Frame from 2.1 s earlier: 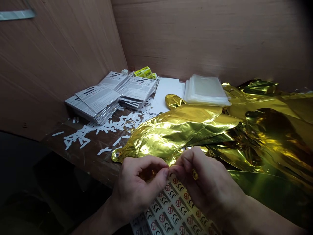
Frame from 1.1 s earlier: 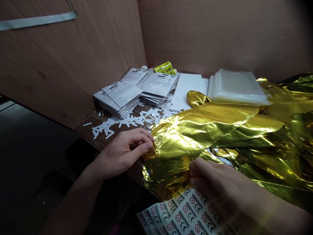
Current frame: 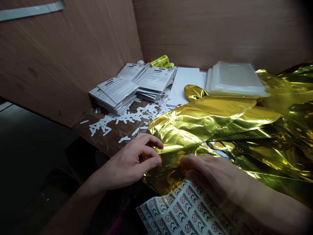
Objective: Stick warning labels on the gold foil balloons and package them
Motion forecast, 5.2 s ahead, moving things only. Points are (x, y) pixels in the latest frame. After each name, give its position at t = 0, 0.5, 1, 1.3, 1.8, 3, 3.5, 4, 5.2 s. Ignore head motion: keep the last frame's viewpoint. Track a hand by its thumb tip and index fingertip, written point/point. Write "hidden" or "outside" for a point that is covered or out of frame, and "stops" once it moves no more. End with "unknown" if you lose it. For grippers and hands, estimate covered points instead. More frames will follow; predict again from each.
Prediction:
sheet of warning labels: (182, 214) (183, 214) (188, 217) (192, 221) (191, 221) (195, 222) (198, 226) (203, 229) hidden
gold foil balloon: (201, 125) (201, 124) (204, 123) (208, 123) (207, 124) (207, 123) (210, 123) (215, 122) (232, 117)
left hand: (161, 161)/(159, 168) (161, 159)/(160, 166) (162, 159)/(160, 167) (163, 161)/(161, 170) (164, 164)/(162, 173) (164, 165)/(163, 169) (165, 165)/(162, 169) (168, 153)/(156, 145) (171, 148)/(169, 144)
right hand: (187, 170)/(185, 174) (188, 169)/(184, 172) (188, 170)/(184, 172) (190, 172)/(184, 171) (190, 171)/(182, 170) (189, 171)/(180, 167) (189, 173)/(180, 169) (198, 181)/(180, 183) unknown

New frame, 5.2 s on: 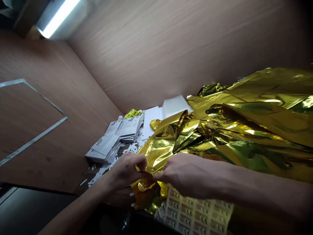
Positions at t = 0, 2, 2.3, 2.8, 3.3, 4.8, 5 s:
sheet of warning labels: hidden hidden (203, 211) (170, 189) (168, 175) (156, 165) (156, 166)
gold foil balloon: (166, 138) (263, 105) (233, 107) hidden hidden hidden hidden
left hand: (147, 172)/(143, 169) (240, 112)/(241, 108) (199, 126)/(200, 119) (153, 174)/(158, 164) (160, 147)/(164, 150) (159, 156)/(158, 163) (158, 157)/(158, 163)

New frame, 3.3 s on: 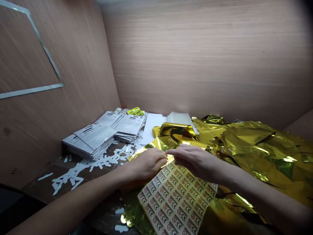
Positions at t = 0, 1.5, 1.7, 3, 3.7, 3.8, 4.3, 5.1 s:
sheet of warning labels: (176, 198) (166, 184) (166, 185) (164, 185) (164, 189) (164, 189) (165, 192) (164, 195)
left hand: (168, 161)/(168, 165) (168, 172)/(165, 181) (166, 173)/(165, 180) (167, 169)/(167, 173) (166, 171)/(169, 170) (166, 171)/(169, 170) (165, 171)/(168, 172) (165, 170)/(167, 174)
right hand: (176, 160)/(165, 155) (171, 167)/(168, 165) (170, 167)/(168, 167) (172, 167)/(170, 169) (171, 166)/(171, 171) (171, 167)/(171, 172) (172, 167)/(171, 173) (173, 170)/(178, 181)

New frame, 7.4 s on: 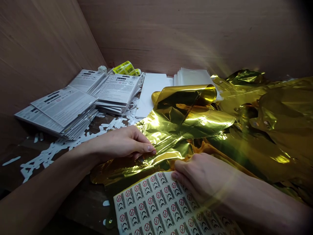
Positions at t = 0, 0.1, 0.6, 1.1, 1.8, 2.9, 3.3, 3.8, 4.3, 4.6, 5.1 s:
sheet of warning labels: (169, 212) (168, 212) (170, 216) (178, 225) (178, 229) outside outside outside outside outside outside
gold foil balloon: (174, 129) (173, 129) (174, 130) (170, 127) (166, 125) (170, 129) (259, 124) outside (261, 102) stops
left hand: (159, 151)/(152, 160) (159, 152)/(151, 159) (157, 148)/(143, 161) (159, 154)/(151, 154) (158, 148)/(141, 147) (146, 154)/(149, 153) outside outside (308, 93)/(307, 101) (270, 130)/(282, 121) (136, 199)/(142, 184)
right hand: (173, 173)/(186, 182) (174, 172)/(187, 182) (173, 171)/(187, 182) (178, 174)/(189, 186) (180, 177)/(184, 185) (197, 216)/(195, 216) outside unknown

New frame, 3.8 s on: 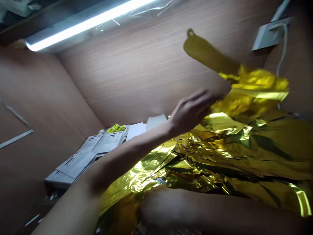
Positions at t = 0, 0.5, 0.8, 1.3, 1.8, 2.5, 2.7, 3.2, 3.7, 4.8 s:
sheet of warning labels: outside outside outside (156, 234) outside outside outside outside outside outside
gold foil balloon: (247, 91) (200, 125) stops
left hand: (186, 135)/(193, 135) (196, 122)/(202, 124) (190, 145)/(194, 138) (116, 205)/(120, 197) (121, 230)/(127, 203) (125, 210)/(126, 212) (122, 212)/(123, 215) (123, 211)/(123, 210) (122, 218)/(120, 214) (124, 215)/(124, 215)

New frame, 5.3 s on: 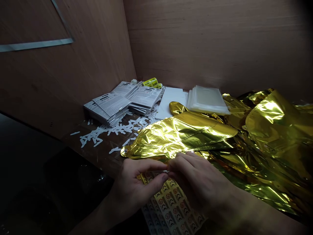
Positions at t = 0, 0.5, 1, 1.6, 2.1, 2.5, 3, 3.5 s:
sheet of warning labels: (171, 209) (171, 210) (166, 209) (157, 205) stops
small warning label: (166, 172) (166, 171) (133, 149) (135, 144) hidden hidden hidden hidden
left hand: (165, 175)/(170, 170) (163, 177)/(170, 172) (134, 152)/(136, 149) (135, 149)/(137, 144) (134, 150)/(133, 142) (135, 151)/(132, 140) (134, 150)/(131, 141) (136, 151)/(131, 144)
right hand: (170, 172)/(174, 178) (170, 171)/(175, 181) (168, 173)/(179, 186) (168, 177)/(178, 190) (167, 180)/(176, 193) (166, 177)/(178, 192) (168, 178)/(179, 190) (168, 177)/(177, 188)

